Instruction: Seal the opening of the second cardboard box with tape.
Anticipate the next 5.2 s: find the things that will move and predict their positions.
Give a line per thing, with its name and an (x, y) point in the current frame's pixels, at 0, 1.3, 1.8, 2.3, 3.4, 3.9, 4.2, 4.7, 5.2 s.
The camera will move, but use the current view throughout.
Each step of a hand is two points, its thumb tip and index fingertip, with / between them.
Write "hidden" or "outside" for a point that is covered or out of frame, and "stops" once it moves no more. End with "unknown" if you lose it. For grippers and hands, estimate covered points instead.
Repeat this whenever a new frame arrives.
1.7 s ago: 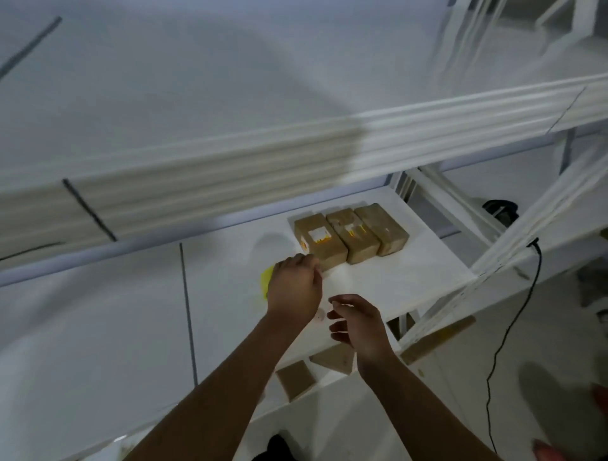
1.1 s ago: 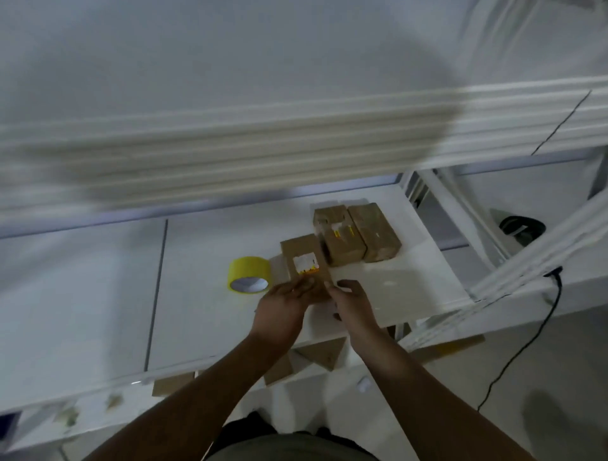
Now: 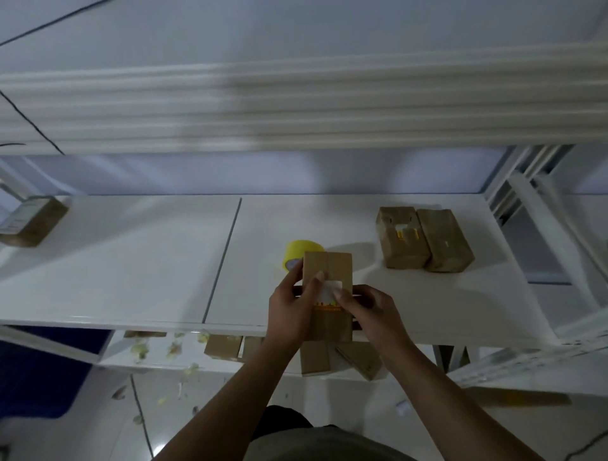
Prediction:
cardboard box with white and yellow labels: (328, 296) (195, 245) (195, 245) (195, 245) (235, 240) (274, 248) (270, 245) (274, 250) (274, 250)
yellow tape roll: (300, 255) (317, 261) (311, 257) (359, 234) (270, 222) (320, 232) (315, 226) (303, 213) (325, 251)
left hand: (317, 272)/(317, 259) (285, 299)/(297, 310) (290, 260)/(292, 261) (300, 241)/(315, 242) (249, 254)/(267, 281) (296, 275)/(278, 244) (290, 264)/(267, 244) (290, 247)/(300, 253) (241, 224)/(240, 225)
right hand: (335, 289)/(336, 293) (296, 253)/(310, 258) (289, 248)/(305, 253) (329, 222)/(346, 219) (254, 211)/(271, 213) (303, 210)/(307, 211) unknown

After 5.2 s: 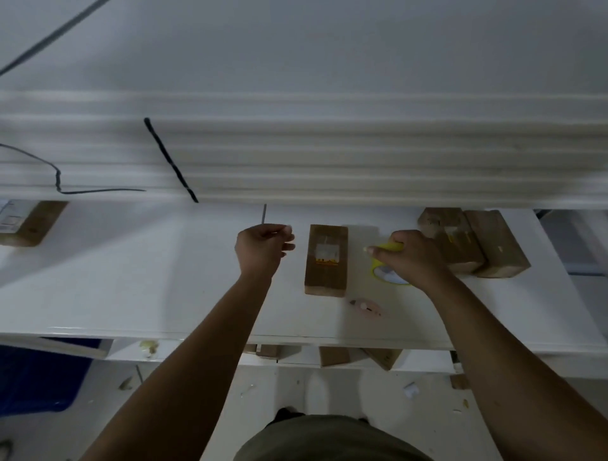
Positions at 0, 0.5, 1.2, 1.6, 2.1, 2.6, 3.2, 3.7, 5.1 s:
cardboard box with white and yellow labels: (327, 259) (327, 259) (336, 259) (306, 263) (305, 265) (309, 263) (307, 263) (306, 260) (294, 285)
yellow tape roll: (389, 263) (390, 261) (377, 264) (356, 267) (394, 261) (390, 252) (378, 255) stops
small pink box cutter: (367, 307) (367, 307) (367, 307) (367, 307) (367, 307) (367, 307) (356, 265) (344, 281) hidden
left hand: (286, 229)/(287, 230) (294, 237)/(293, 239) (324, 237)/(313, 248) (287, 251)/(296, 263) (290, 248)/(286, 254) (297, 256)/(304, 253) (296, 259)/(300, 252) (294, 258)/(297, 251) (277, 264)/(273, 268)
right hand: (365, 248)/(399, 259) (358, 245)/(388, 254) (355, 246)/(376, 245) (363, 253)/(377, 273) (360, 245)/(389, 245) (367, 245)/(382, 250) (349, 263)/(356, 272) (339, 281)/(347, 290) (314, 268)/(324, 295)

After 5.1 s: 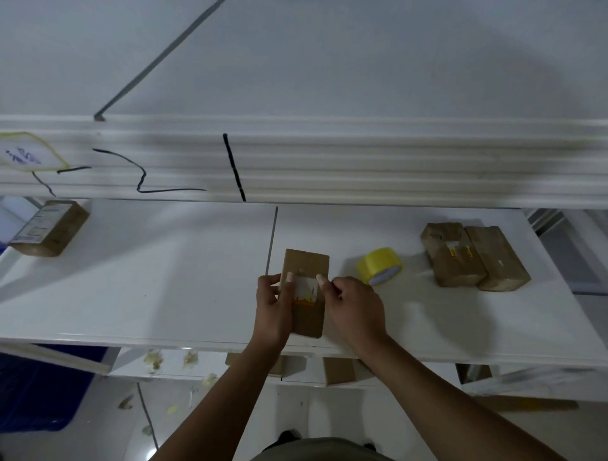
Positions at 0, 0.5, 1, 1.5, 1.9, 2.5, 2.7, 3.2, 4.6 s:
cardboard box with white and yellow labels: (305, 292) (302, 296) (317, 283) (316, 276) (316, 275) (316, 275) (316, 275) (316, 275) (309, 264)
yellow tape roll: (379, 266) (379, 266) (379, 266) (375, 267) (389, 269) (440, 234) (404, 249) (365, 269) (368, 275)
left hand: (288, 274)/(284, 278) (291, 275)/(283, 284) (311, 287)/(313, 279) (321, 282)/(320, 276) (367, 281)/(387, 300) (378, 241)/(382, 241) (336, 243)/(337, 247) (285, 259)/(285, 264) (289, 262)/(312, 263)
right hand: (323, 277)/(332, 303) (309, 288)/(327, 302) (338, 273)/(345, 283) (368, 264)/(375, 255) (379, 267)/(397, 266) (426, 224)/(437, 219) (391, 235)/(406, 241) (346, 260)/(368, 258) (342, 258)/(369, 268)

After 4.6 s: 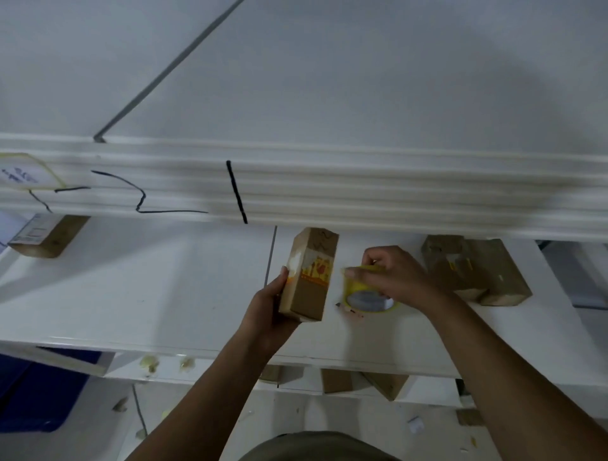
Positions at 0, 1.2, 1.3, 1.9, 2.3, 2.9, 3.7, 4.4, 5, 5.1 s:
cardboard box with white and yellow labels: (309, 275) (301, 291) (312, 293) (296, 288) (314, 297) (293, 293) (306, 285) (303, 281) stops
yellow tape roll: (369, 290) (374, 308) (367, 301) (339, 288) (365, 305) (351, 295) (382, 277) (375, 273) stops
small pink box cutter: (350, 311) (350, 311) (350, 311) (350, 311) (350, 311) (350, 311) (350, 311) (355, 313) (334, 282) (339, 297)
left hand: (289, 272)/(312, 274) (287, 277)/(303, 277) (292, 278)/(312, 276) (302, 277)/(303, 276) (293, 277)/(315, 275) (291, 270)/(301, 282) (301, 270)/(300, 282) (295, 269)/(294, 274) (300, 269)/(297, 275) (295, 267)/(294, 271)
right hand: (343, 270)/(370, 281) (359, 292)/(385, 307) (351, 288)/(373, 303) (355, 289)/(355, 301) (336, 292)/(380, 308) (376, 290)/(380, 310) (369, 262)/(382, 264) (351, 321)/(360, 315) (336, 290)/(339, 297) (340, 297)/(344, 303)

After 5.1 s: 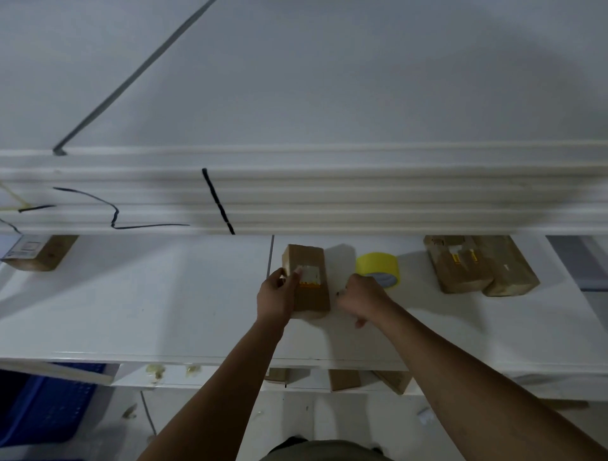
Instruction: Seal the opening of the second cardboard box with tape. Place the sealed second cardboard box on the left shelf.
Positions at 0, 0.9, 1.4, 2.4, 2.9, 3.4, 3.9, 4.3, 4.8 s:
cardboard box with white and yellow labels: (307, 280) (305, 277) (322, 277) (312, 278) (295, 288) (169, 302) (94, 273) (85, 251) (110, 242)
left hand: (296, 268)/(295, 272) (293, 267)/(296, 258) (300, 267)/(304, 254) (268, 277)/(297, 274) (261, 312)/(278, 301) (134, 352)/(141, 323) (37, 304)/(36, 282) (20, 265)/(26, 256) (48, 264)/(46, 269)
right hand: (344, 296)/(348, 302) (331, 266)/(330, 265) (347, 268)/(330, 264) (325, 301)/(333, 265) (300, 364)/(321, 280) (156, 363)/(163, 302) (56, 285)/(62, 270) (44, 254)/(60, 250) (75, 256)/(101, 241)

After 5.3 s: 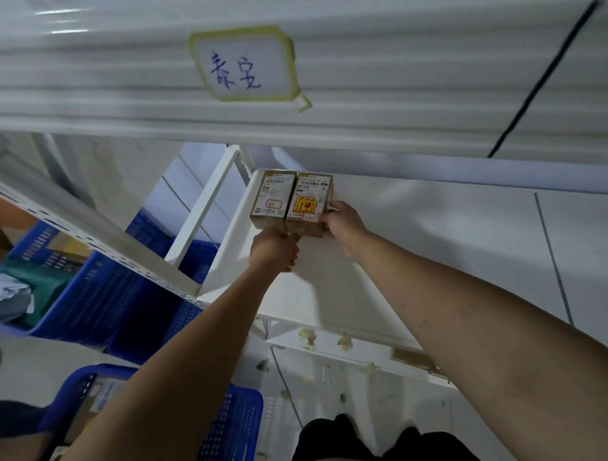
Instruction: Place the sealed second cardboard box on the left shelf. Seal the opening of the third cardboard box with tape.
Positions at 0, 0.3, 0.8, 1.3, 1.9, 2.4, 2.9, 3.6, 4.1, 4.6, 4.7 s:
left hand: (300, 232)/(296, 249) (351, 230)/(349, 251) (602, 273)/outside outside outside outside outside outside outside outside outside
right hand: (318, 217)/(322, 205) (361, 227)/(365, 211) outside outside outside outside outside outside outside outside outside

